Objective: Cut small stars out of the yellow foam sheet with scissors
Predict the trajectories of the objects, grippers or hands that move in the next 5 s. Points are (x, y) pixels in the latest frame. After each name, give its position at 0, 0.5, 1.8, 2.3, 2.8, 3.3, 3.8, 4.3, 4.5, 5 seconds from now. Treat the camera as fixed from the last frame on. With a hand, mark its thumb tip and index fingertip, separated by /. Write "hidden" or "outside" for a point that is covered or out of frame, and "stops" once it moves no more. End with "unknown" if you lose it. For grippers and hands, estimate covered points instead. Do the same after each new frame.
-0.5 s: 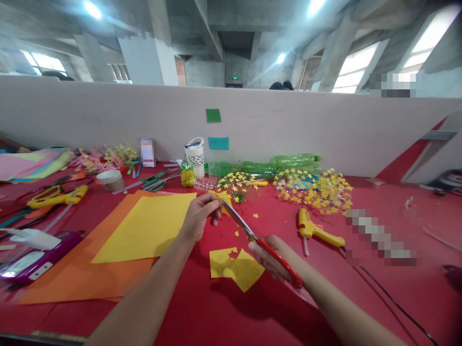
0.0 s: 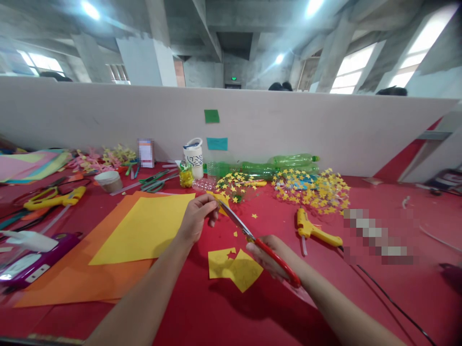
red-handled scissors: (256, 241) (255, 242) (253, 241) (253, 241) (260, 231) (292, 209) (296, 206) (280, 214) (280, 212) (283, 211)
yellow foam piece with star cutouts: (221, 204) (221, 204) (230, 212) (230, 212) (231, 214) (262, 217) (266, 213) (256, 226) (232, 233) (214, 216)
left hand: (217, 203)/(216, 209) (216, 203)/(216, 208) (222, 205)/(224, 212) (222, 204)/(224, 212) (225, 206)/(226, 217) (236, 219)/(235, 227) (239, 225)/(234, 229) (245, 224)/(249, 228) (226, 232)/(222, 236) (229, 235)/(223, 233)
right hand: (247, 245)/(262, 260) (245, 247)/(261, 261) (245, 243)/(252, 263) (246, 244)/(255, 265) (249, 240)/(258, 250) (274, 217)/(283, 229) (278, 214)/(287, 227) (267, 222)/(275, 233) (267, 220)/(274, 228) (269, 216)/(275, 225)

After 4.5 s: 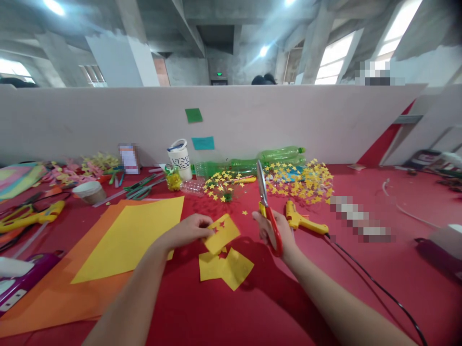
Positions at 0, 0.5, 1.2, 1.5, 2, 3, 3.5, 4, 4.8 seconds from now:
red-handled scissors: (266, 208) (269, 206) (259, 213) (250, 223) (253, 220) (245, 235) stops
yellow foam piece with star cutouts: (221, 234) (202, 218) (198, 225) stops
plain yellow foam square: (235, 268) (235, 268) (237, 245) (233, 242) (230, 226) (202, 207) stops
left hand: (215, 233)/(211, 237) (218, 235)/(213, 234) (240, 242)/(239, 228) (235, 234)/(235, 228) (234, 228)/(235, 231) (211, 207)/(212, 207) stops
right hand: (253, 217)/(261, 224) (256, 213)/(263, 221) (247, 223)/(255, 230) (243, 235)/(250, 238) (243, 230)/(253, 237) (235, 244)/(248, 250) (236, 238)/(246, 251) stops

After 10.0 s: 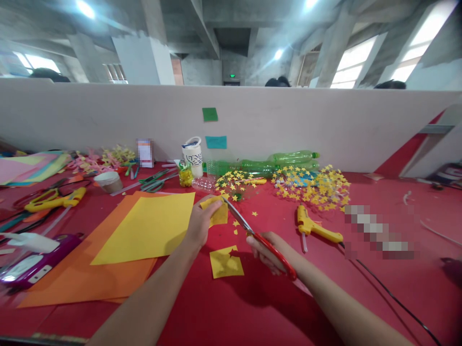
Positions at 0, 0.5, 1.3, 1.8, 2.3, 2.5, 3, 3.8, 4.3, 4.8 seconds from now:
plain yellow foam square: (216, 208) (216, 208) (219, 199) (211, 190) (211, 191) stops
left hand: (222, 202)/(220, 201) (221, 203)/(221, 201) (230, 208)/(235, 215) (219, 200)/(217, 204) (218, 199)/(220, 203) (219, 200)/(222, 202) (219, 200)/(222, 201) (218, 201)/(221, 203) (217, 201)/(220, 204) (221, 202)/(223, 206)

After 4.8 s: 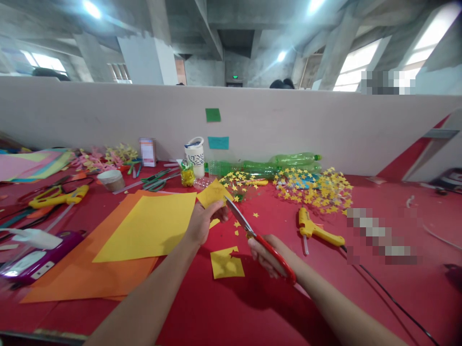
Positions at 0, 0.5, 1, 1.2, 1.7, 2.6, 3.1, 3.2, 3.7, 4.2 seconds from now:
plain yellow foam square: (214, 194) (215, 196) (215, 196) (215, 196) (215, 191) (224, 189) (226, 190) (226, 190) (227, 192) (227, 194)

